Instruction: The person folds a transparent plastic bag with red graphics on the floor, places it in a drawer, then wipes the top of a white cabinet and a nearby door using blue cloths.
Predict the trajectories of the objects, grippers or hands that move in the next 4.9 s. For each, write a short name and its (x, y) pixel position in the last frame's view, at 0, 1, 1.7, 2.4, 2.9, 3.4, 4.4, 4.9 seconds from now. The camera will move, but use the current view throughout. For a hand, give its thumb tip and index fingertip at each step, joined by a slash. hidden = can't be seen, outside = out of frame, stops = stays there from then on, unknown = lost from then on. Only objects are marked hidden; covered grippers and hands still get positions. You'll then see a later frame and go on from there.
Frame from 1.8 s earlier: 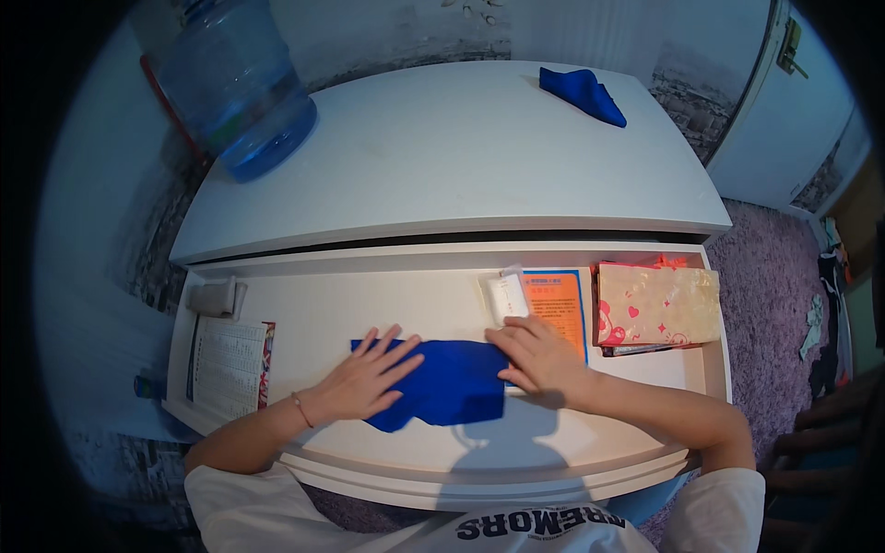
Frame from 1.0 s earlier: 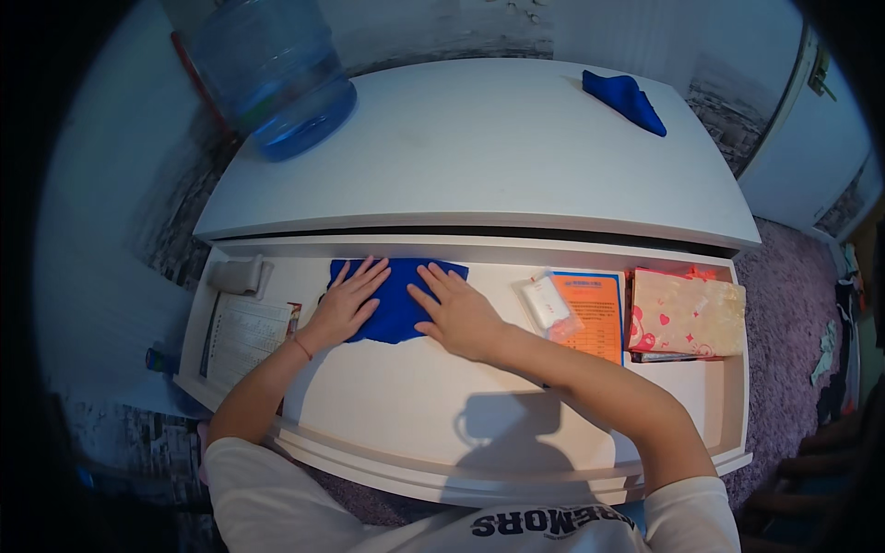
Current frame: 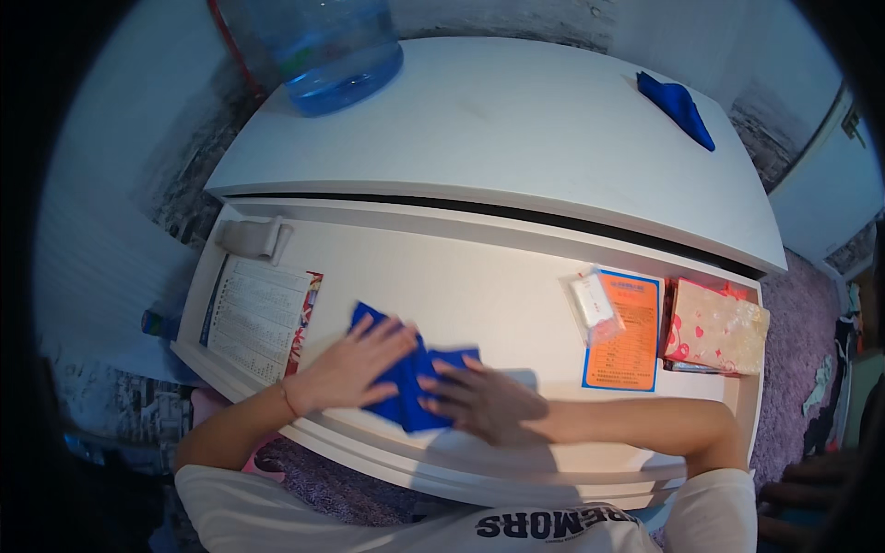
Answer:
blue cleaning cloth: (412, 373) (689, 417) (684, 476) (657, 479) (685, 419) (521, 385) (584, 390) (451, 341)
wide white drawer: (463, 348) (463, 348) (463, 348) (499, 350) (503, 304) (479, 286) (476, 293) (464, 272)
left hand: (394, 382)/(409, 334) (693, 445)/(719, 417) (673, 493)/(699, 477) (637, 514)/(678, 480) (668, 444)/(694, 419) (516, 420)/(532, 386) (572, 407)/(584, 388) (439, 373)/(441, 354)
right hand: (453, 426)/(426, 398) (715, 446)/(714, 439) (720, 488)/(722, 476) (668, 507)/(687, 482) (698, 447)/(713, 424) (558, 421)/(568, 395) (641, 423)/(646, 392) (465, 403)/(458, 356)

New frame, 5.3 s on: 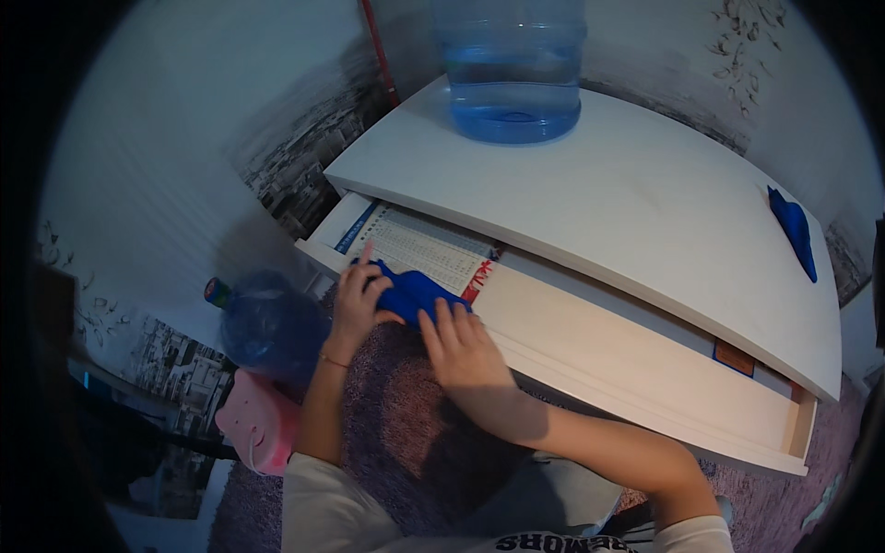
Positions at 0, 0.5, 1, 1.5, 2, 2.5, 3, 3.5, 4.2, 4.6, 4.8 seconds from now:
blue cleaning cloth: (412, 296) (406, 290) (509, 324) (523, 255) (540, 360) (686, 259) (707, 254) (698, 200) (750, 230) (807, 311) (820, 323)
wide white drawer: (553, 329) (555, 332) (560, 327) (565, 320) (576, 345) stops
left hand: (404, 316)/(386, 281) (426, 311)/(397, 281) (525, 355)/(501, 320) (567, 291)/(512, 246) (551, 348)/(541, 334) (633, 246)/(643, 230) (641, 192)/(643, 170) (686, 217)/(679, 190) (740, 255)/(738, 225) (799, 329)/(806, 307) (811, 344)/(817, 320)
right hand: (439, 349)/(428, 310) (413, 335)/(406, 300) (542, 375)/(528, 363) (575, 317)/(570, 295) (530, 417)/(519, 397) (745, 227)/(747, 204) (753, 226)/(759, 200) (707, 228)/(698, 201) (756, 267)/(754, 235) (811, 347)/(817, 317) (818, 355)/(828, 330)

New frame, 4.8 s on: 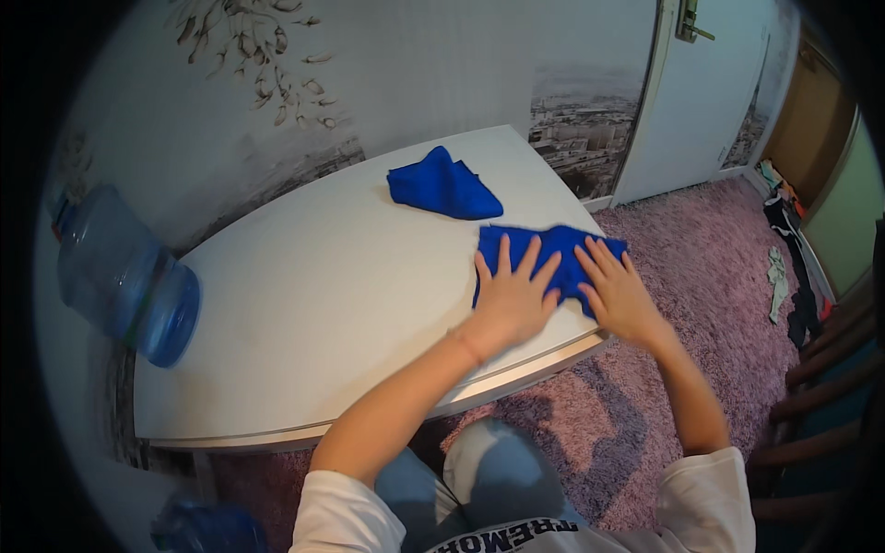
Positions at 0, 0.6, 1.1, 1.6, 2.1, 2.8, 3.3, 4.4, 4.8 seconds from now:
blue cleaning cloth: (550, 265) (548, 321) (400, 313) (371, 280) (355, 290) (253, 388) (209, 356) (273, 220) (286, 315)
left hand: (551, 300)/(549, 259) (540, 366)/(540, 329) (406, 367)/(394, 318) (389, 323)/(383, 279) (394, 332)/(378, 287) (273, 421)/(272, 391) (233, 386)/(220, 358) (285, 245)/(279, 225) (329, 375)/(317, 326)
right hand: (579, 294)/(580, 253) (565, 341)/(563, 309) (442, 370)/(419, 313) (424, 332)/(404, 288) (424, 336)/(406, 285) (329, 417)/(293, 397) (254, 389)/(236, 359) (296, 239)/(293, 221) (358, 358)/(324, 331)

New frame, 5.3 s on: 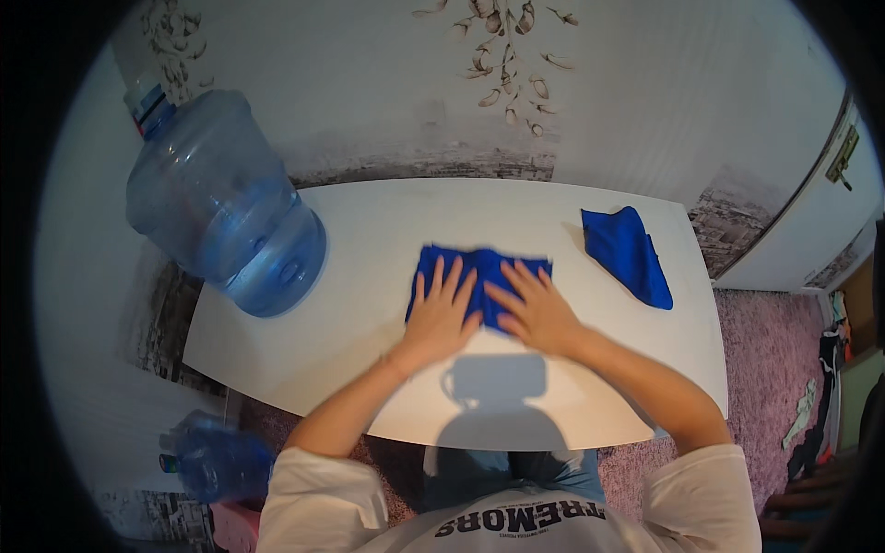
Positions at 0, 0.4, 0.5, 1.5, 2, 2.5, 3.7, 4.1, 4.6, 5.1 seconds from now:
blue cleaning cloth: (481, 286) (513, 346) (515, 304) (425, 284) stops
blue cleaning cloth: (626, 253) (626, 253) (626, 253) (553, 333) (588, 370) (621, 376) (599, 374) (600, 376) (605, 369) (648, 210)
left hand: (475, 318)/(470, 274) (503, 377)/(507, 334) (507, 336)/(504, 293) (491, 336)/(519, 298) (569, 354)/(566, 357) (555, 351)/(552, 333) (568, 418)/(569, 390) (571, 417)/(572, 388) (551, 340)/(550, 326) (573, 169)/(570, 154)
right hand: (501, 325)/(490, 287) (540, 377)/(526, 343) (540, 338)/(531, 303) (590, 382)/(578, 373) (622, 406)/(614, 396) (717, 344)/(714, 349) (669, 381)/(660, 368) (673, 371)/(670, 364) (691, 326)/(691, 321) (766, 214)/(755, 206)

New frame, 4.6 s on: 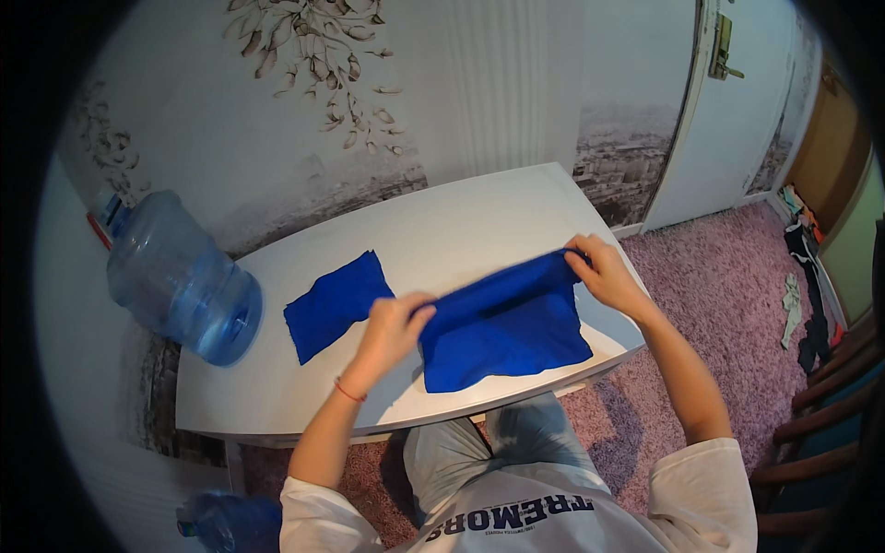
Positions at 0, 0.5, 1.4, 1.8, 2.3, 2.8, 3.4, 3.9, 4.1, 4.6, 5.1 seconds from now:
blue cleaning cloth: (501, 324) (460, 172) (499, 325) (492, 324) (496, 317) (497, 356) (474, 195) (531, 274) (541, 243) (532, 195) (560, 323)
left hand: (432, 310)/(430, 300) (369, 169)/(368, 160) (429, 318)/(431, 316) (420, 317)/(408, 289) (494, 359)/(497, 322) (492, 393)/(493, 353) (479, 212)/(470, 189) (528, 306)/(530, 263) (543, 273)/(544, 234) (539, 212)/(533, 187) (556, 363)/(562, 316)
right hand: (569, 255)/(570, 252) (574, 121)/(567, 121) (562, 282)/(563, 282) (555, 288)/(564, 264) (503, 352)/(494, 310) (530, 378)/(512, 344) (487, 201)/(480, 186) (545, 293)/(539, 256) (555, 266)/(551, 232) (547, 205)/(544, 185) (577, 353)/(574, 311)

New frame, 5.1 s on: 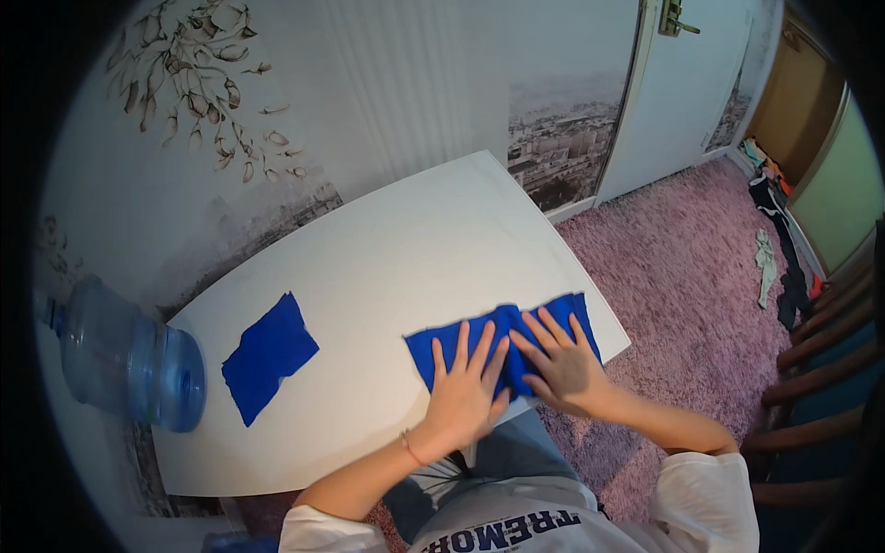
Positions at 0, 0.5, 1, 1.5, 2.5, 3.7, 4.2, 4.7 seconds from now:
blue cleaning cloth: (270, 357) (270, 357) (270, 357) (270, 357) (282, 355) (275, 343) (229, 380) (227, 385)
blue cleaning cloth: (503, 348) (558, 347) (405, 434) (512, 389) (394, 432) (436, 375) (426, 382) (395, 365)
left hand: (505, 393)/(504, 341) (575, 378)/(579, 340) (411, 462)/(389, 432) (524, 425)/(506, 392) (347, 373)/(321, 339) (285, 331)/(287, 335) (250, 358)/(249, 343) (390, 391)/(371, 346)
right hand: (528, 378)/(518, 333) (603, 348)/(593, 324) (416, 450)/(403, 431) (537, 392)/(529, 369) (435, 438)/(405, 416) (416, 433)/(388, 403) (404, 440)/(377, 411) (412, 397)/(389, 365)

